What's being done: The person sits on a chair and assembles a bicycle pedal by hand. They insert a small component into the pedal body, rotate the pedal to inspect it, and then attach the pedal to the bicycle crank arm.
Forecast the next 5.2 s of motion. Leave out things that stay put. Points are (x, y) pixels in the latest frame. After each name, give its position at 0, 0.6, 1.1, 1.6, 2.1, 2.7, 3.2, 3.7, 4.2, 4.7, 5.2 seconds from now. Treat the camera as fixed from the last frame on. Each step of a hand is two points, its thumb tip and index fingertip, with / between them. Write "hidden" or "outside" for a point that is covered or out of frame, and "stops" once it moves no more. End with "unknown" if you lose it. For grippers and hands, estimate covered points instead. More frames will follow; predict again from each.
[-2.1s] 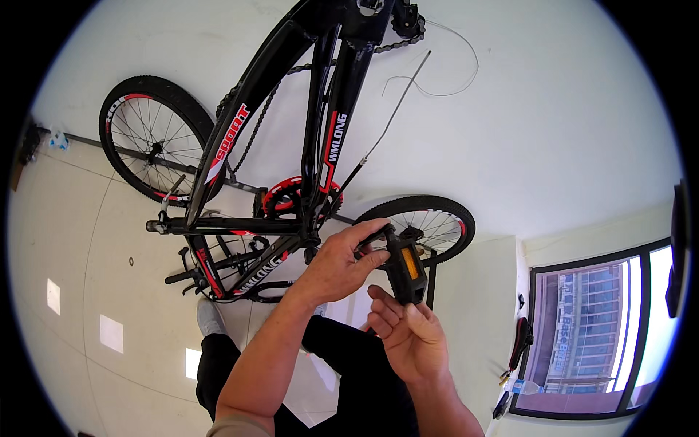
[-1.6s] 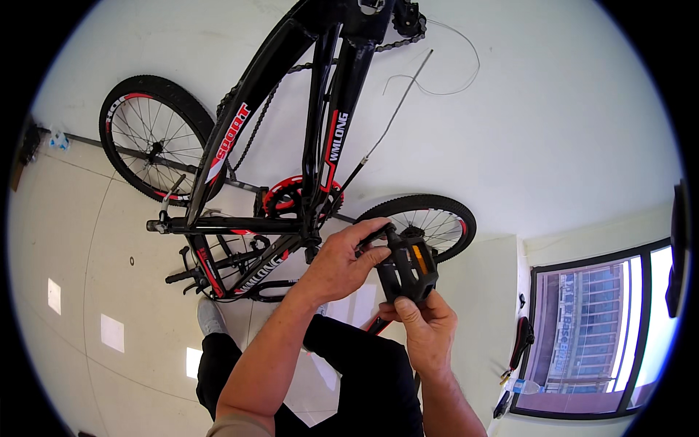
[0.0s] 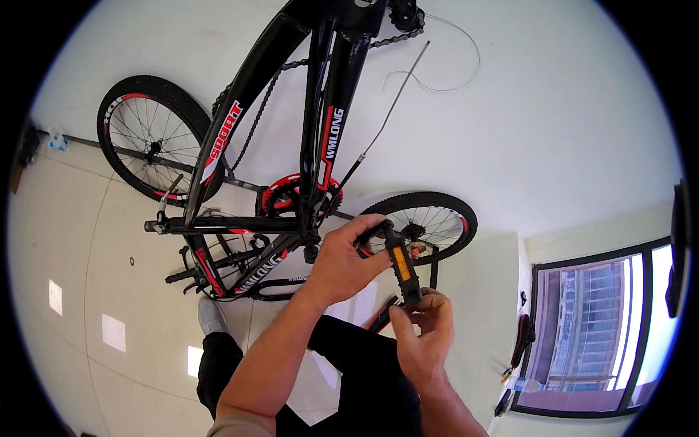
black bicycle pedal with orange reflectors: (403, 268) (403, 269) (397, 269) (399, 268) (396, 269) (393, 272) (394, 272) (390, 273) (394, 273) (394, 271) (395, 267)
left hand: (389, 256)/(386, 224) (372, 245)/(382, 219) (372, 255)/(384, 224) (389, 258)/(387, 222) (386, 254)/(384, 222) (367, 241)/(384, 222) (375, 253)/(386, 221) (370, 250)/(382, 220) (375, 257)/(386, 219) stops
right hand: (394, 313)/(418, 304) (422, 291)/(404, 286) (428, 291)/(402, 283) (427, 295)/(398, 286) (384, 308)/(403, 277) (414, 294)/(395, 278) (421, 296)/(388, 285) (410, 230)/(401, 235) (393, 231)/(388, 240) stops

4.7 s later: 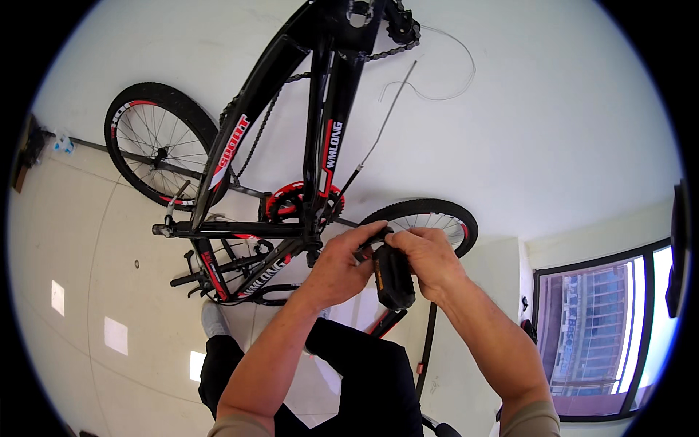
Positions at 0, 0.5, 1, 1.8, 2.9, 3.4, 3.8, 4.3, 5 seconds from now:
black bicycle pedal with orange reflectors: (393, 275) (394, 271) (403, 288) (336, 328) (250, 306) (241, 315) stops
black and red bicycle frame with crank arm: (281, 169) (280, 169) (277, 171) (264, 177) (255, 171) (264, 174) stops
left hand: (376, 260)/(383, 225) (376, 260)/(381, 220) (370, 260)/(368, 219) (325, 320)/(318, 294) (238, 289)/(239, 268) (226, 292)/(231, 278) (225, 297)/(230, 283) (226, 294)/(232, 281) (214, 288)/(237, 280)
right hand: (391, 235)/(388, 244) (393, 233)/(386, 243) (398, 249)/(385, 258) (344, 308)/(345, 301) (264, 250)/(251, 230) (252, 269)/(242, 260) (253, 270)/(243, 260) (255, 274)/(244, 265) (257, 276)/(245, 268)

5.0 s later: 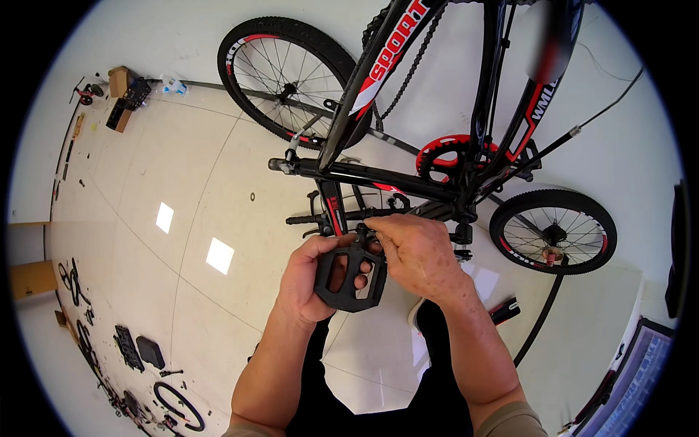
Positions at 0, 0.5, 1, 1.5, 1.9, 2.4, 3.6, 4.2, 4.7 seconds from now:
left hand: (332, 240)/(362, 235) (331, 235)/(359, 238) (347, 232)/(370, 239) (348, 228)/(367, 233) (355, 228)/(367, 233) (352, 226)/(372, 237) (349, 232)/(363, 239) (359, 236)/(359, 238) (351, 231)/(362, 234)

